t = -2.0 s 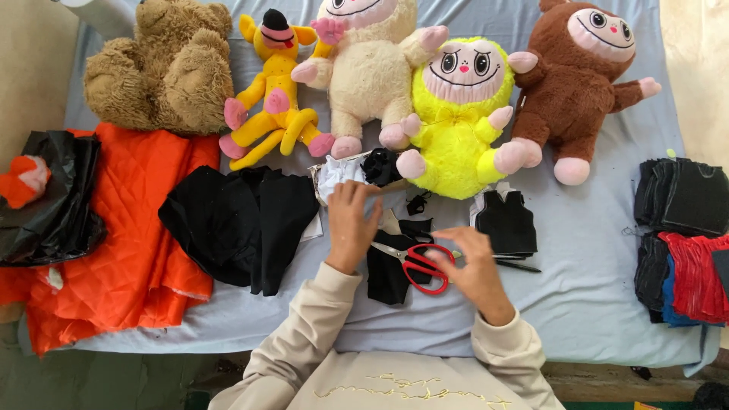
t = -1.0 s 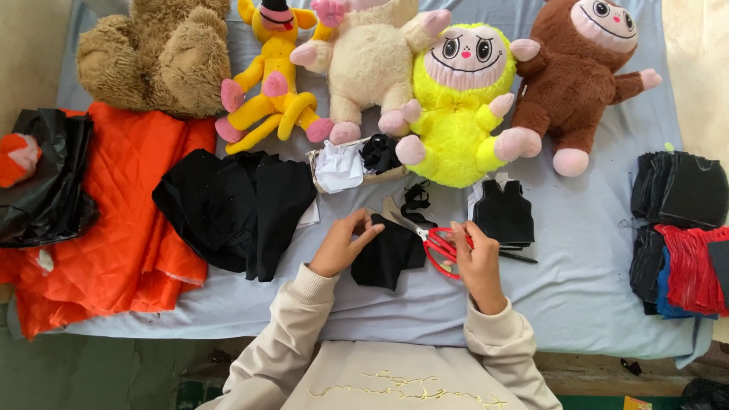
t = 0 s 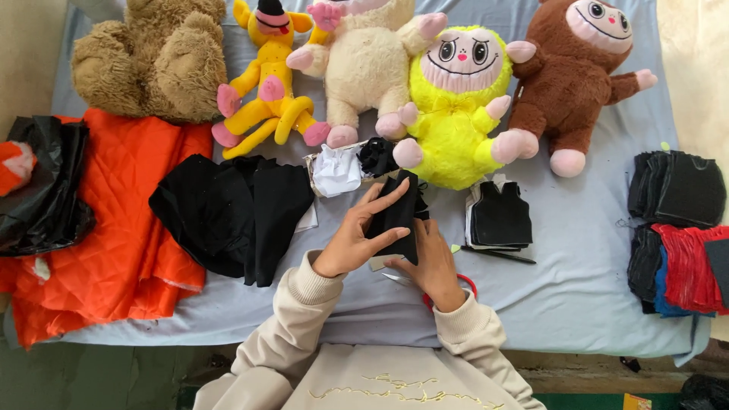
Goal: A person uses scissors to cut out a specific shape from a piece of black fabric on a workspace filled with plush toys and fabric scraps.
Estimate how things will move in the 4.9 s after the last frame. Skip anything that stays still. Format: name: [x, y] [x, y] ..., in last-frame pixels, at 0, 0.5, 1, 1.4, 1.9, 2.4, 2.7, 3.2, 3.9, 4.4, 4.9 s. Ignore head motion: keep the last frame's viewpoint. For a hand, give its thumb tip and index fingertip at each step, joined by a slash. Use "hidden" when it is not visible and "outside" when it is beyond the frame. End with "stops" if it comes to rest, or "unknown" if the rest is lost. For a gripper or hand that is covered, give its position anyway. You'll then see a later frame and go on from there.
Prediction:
small black fabric piece: [395, 219] [404, 219] [410, 220] [388, 221] [378, 233] [381, 227] [385, 233] stops
cardboard pattern template: [387, 260] [398, 260] [443, 238] [482, 219] [361, 224] [378, 228] stops
left hand: [406, 233]/[407, 181] [413, 236]/[414, 186] [411, 241]/[414, 184] [362, 229]/[360, 196] [324, 223]/[323, 199] [328, 224]/[321, 202] [331, 222]/[331, 205] [370, 269]/[363, 255] [371, 249]/[380, 224] [379, 252]/[385, 227] [381, 254]/[374, 228]
right hand: [386, 263]/[410, 220] [375, 258]/[405, 223] [419, 242]/[439, 195] [482, 229]/[491, 226] [392, 233]/[366, 223] [416, 219]/[411, 205] [435, 247]/[435, 228] [387, 251]/[383, 227] [425, 220]/[422, 207] [441, 257]/[439, 247] [432, 264]/[436, 259]

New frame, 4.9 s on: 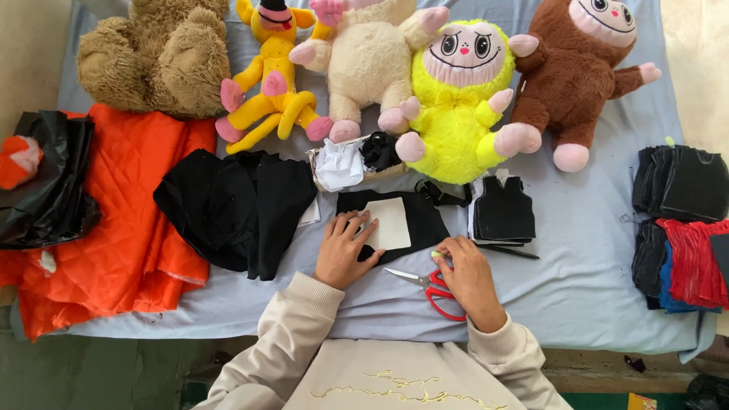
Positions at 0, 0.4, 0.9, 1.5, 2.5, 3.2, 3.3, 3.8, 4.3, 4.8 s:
small yellow-green tailor's chalk: [437, 254] [422, 238] [408, 205] [406, 200] [409, 221] [406, 205] [408, 209] [413, 221] [376, 198] hidden
left hand: [384, 249]/[377, 223] [389, 245]/[395, 220] [393, 239]/[397, 211] [394, 235]/[399, 208] [394, 235]/[399, 209] [395, 237]/[399, 209] [395, 238]/[399, 210] [395, 237]/[399, 209] [396, 238]/[400, 213] [396, 242]/[404, 219]
right hand: [435, 259]/[439, 254] [421, 243]/[423, 240] [410, 207]/[409, 202] [408, 202]/[409, 199] [410, 223]/[411, 219] [407, 208]/[408, 206] [408, 213]/[408, 210] [415, 221]/[412, 215] [381, 194]/[380, 197] [370, 193]/[372, 194]

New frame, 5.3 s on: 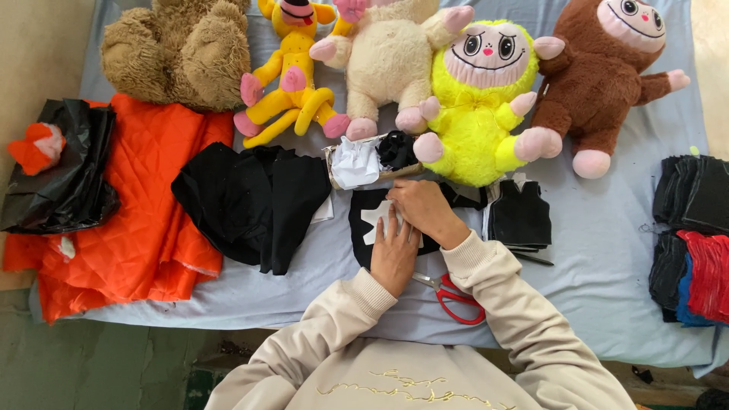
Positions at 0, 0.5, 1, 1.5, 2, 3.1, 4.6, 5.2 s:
right hand: [393, 194]/[392, 189] [406, 190]/[407, 191] [404, 196]/[406, 198] [422, 195]/[418, 196] [390, 199]/[391, 200] [373, 206]/[376, 208] [363, 202]/[363, 202] [362, 207]/[358, 207]

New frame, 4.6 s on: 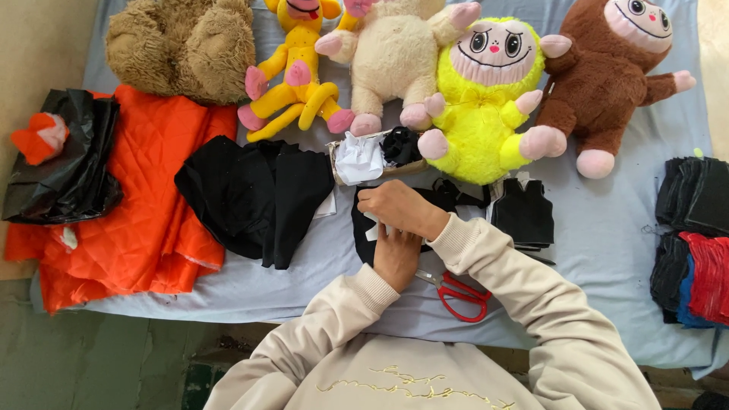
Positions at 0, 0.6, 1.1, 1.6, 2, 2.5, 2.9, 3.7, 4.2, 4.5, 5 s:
left hand: [412, 241]/[418, 220] [414, 244]/[417, 228] [414, 243]/[416, 228] [416, 240]/[417, 226] [416, 243]/[417, 226] [414, 240]/[415, 232] [417, 241]/[418, 236] [418, 239]/[420, 231] stops
right hand: [368, 198]/[367, 198] [366, 203]/[362, 203] [369, 198]/[361, 206] [362, 205]/[365, 205] [370, 205]/[374, 203] [370, 215]/[371, 213] [365, 212]/[367, 212] [366, 214]/[370, 217] [376, 216]/[377, 216] [373, 207]/[376, 204] [371, 225]/[368, 230]

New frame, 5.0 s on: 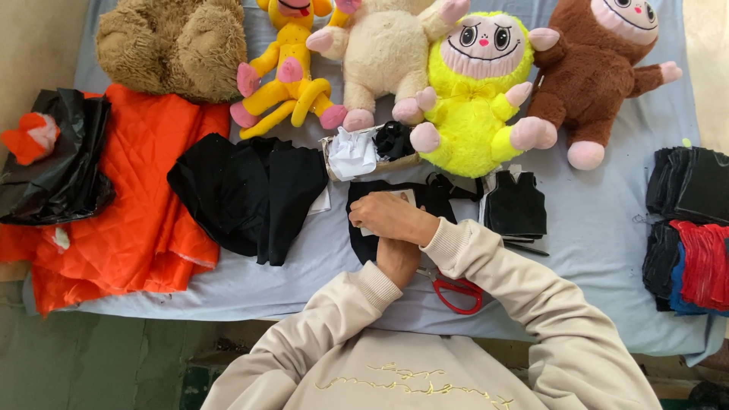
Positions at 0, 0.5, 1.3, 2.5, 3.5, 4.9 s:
left hand: [412, 232]/[415, 222] [413, 230]/[415, 219] [414, 230]/[417, 218] [395, 221]/[410, 214] [375, 224]/[395, 216] [375, 222]/[394, 216]
right hand: [365, 220]/[361, 225] [359, 223]/[363, 227] [362, 220]/[363, 228] [419, 215]/[417, 207] [385, 243]/[383, 242] [370, 237]/[370, 241]

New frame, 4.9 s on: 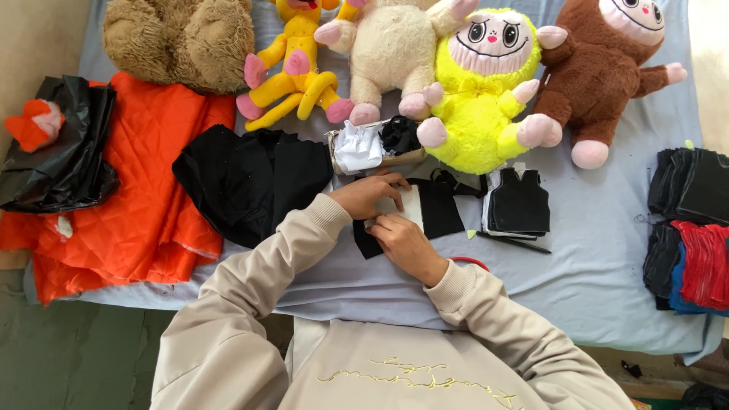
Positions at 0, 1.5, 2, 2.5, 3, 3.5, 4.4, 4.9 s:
red-handled scissors: [467, 264] [467, 264] [467, 264] [467, 264] [467, 264] [467, 264] [465, 269] [491, 250]
small black fabric piece: [408, 213] [408, 213] [408, 213] [408, 213] [408, 213] [408, 213] [424, 216] [405, 208]
small yellow-green tailor's chalk: hidden hidden hidden [429, 232] [425, 222] [437, 243] [461, 241] [461, 241]
left hand: [380, 217]/[399, 211] [395, 225]/[398, 211] [395, 226]/[404, 208] [397, 227]/[405, 206] [414, 228]/[408, 206] [413, 226]/[409, 204] [403, 204]/[397, 197] [401, 163]/[404, 165]
right hand: [374, 232]/[374, 236] [393, 240]/[395, 241] [409, 237]/[411, 241] [435, 236]/[435, 233] [427, 224]/[428, 222] [439, 244]/[438, 242] [450, 288]/[457, 268] [458, 283]/[456, 256]

